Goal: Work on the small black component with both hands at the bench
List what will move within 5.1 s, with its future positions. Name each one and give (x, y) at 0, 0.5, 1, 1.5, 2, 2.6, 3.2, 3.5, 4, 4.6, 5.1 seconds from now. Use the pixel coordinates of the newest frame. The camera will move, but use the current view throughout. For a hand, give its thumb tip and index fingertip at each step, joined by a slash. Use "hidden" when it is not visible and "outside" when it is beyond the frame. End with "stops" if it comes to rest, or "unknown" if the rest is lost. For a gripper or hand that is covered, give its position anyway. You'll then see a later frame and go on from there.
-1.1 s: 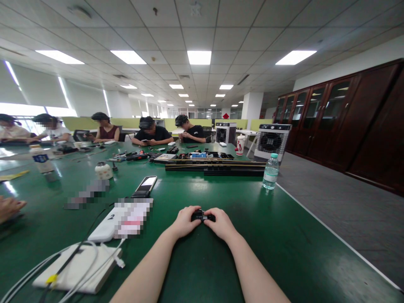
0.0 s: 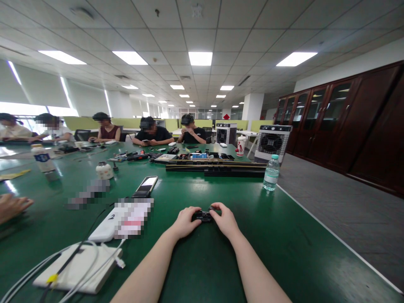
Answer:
tiny silver metal insert: (210, 208) (216, 203) (219, 202) (220, 202) (219, 202) (208, 207) (204, 215) stops
right hand: (212, 211)/(210, 207) (217, 206)/(217, 202) (219, 203)/(219, 200) (220, 203)/(220, 201) (219, 202)/(220, 200) (208, 209)/(208, 205) (207, 222)/(204, 217) (210, 223)/(206, 212) (210, 220)/(207, 212) stops

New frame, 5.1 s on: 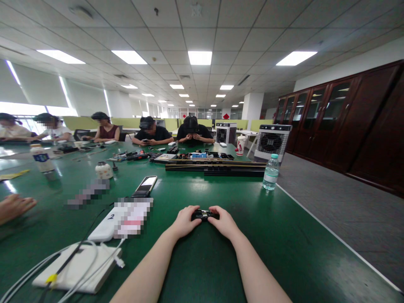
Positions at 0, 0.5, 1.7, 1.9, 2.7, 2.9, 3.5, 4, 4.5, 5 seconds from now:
tiny silver metal insert: (205, 213) (205, 213) (209, 208) (212, 205) (218, 203) (219, 203) (218, 201) (214, 200) (204, 212) (204, 213)
right hand: (210, 219)/(208, 210) (209, 219)/(207, 211) (210, 211)/(209, 207) (212, 208)/(212, 204) (218, 203)/(218, 201) (219, 203)/(218, 201) (219, 202)/(219, 200) (214, 202)/(215, 198) (205, 217)/(202, 212) (206, 218)/(203, 215)

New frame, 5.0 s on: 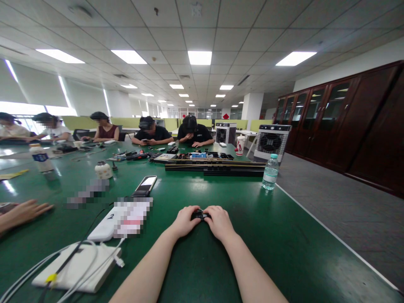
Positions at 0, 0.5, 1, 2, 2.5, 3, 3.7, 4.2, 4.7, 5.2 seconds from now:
tiny silver metal insert: (204, 213) (204, 213) (205, 214) (205, 215) (204, 214) (203, 213) (205, 212) (212, 204) (216, 203) (217, 202)
right hand: (206, 218)/(202, 215) (205, 221)/(203, 218) (209, 222)/(204, 212) (210, 221)/(206, 213) (209, 221)/(206, 213) (206, 220)/(203, 213) (207, 215)/(205, 211) (212, 207)/(213, 205) (216, 205)/(217, 203) (216, 204)/(217, 203)

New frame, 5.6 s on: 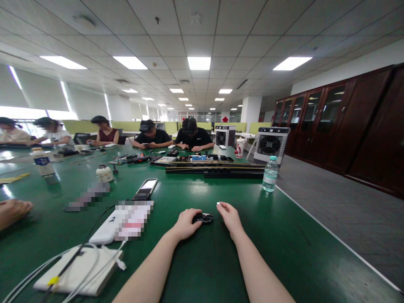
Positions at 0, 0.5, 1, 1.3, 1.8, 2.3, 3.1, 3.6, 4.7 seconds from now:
tiny silver metal insert: (218, 204) (213, 204) (210, 208) (208, 211) (205, 216) (205, 216) (205, 216) (204, 216) (214, 206)
right hand: (217, 205)/(217, 203) (212, 207)/(214, 203) (207, 223)/(203, 218) (207, 225)/(203, 218) (209, 224)/(205, 214) (210, 224)/(205, 214) (207, 224)/(205, 216) (207, 223)/(205, 218) (214, 207)/(215, 207)

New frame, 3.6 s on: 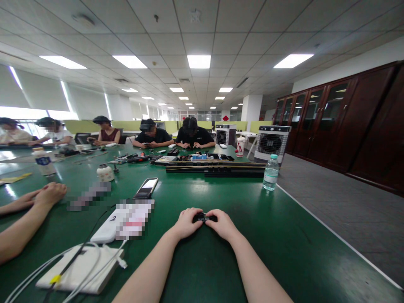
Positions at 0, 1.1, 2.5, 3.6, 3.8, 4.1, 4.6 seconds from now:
tiny silver metal insert: (205, 215) (214, 205) (215, 202) hidden hidden hidden hidden
right hand: (207, 222)/(205, 217) (214, 206)/(215, 206) (214, 205)/(215, 202) (206, 220)/(205, 217) stops

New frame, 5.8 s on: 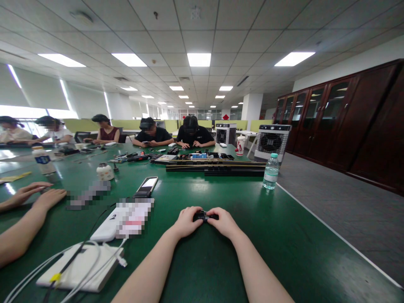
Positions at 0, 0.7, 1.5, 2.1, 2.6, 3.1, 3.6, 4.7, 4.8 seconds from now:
tiny silver metal insert: (206, 215) (206, 214) (206, 214) (206, 214) (205, 214) (206, 213) (211, 206) (217, 204) (217, 204)
right hand: (209, 220)/(207, 215) (209, 221)/(206, 214) (209, 221)/(206, 215) (209, 222)/(206, 216) (209, 222)/(206, 217) (209, 215)/(208, 211) (212, 209)/(212, 207) (217, 205)/(217, 206) (217, 205)/(217, 206)

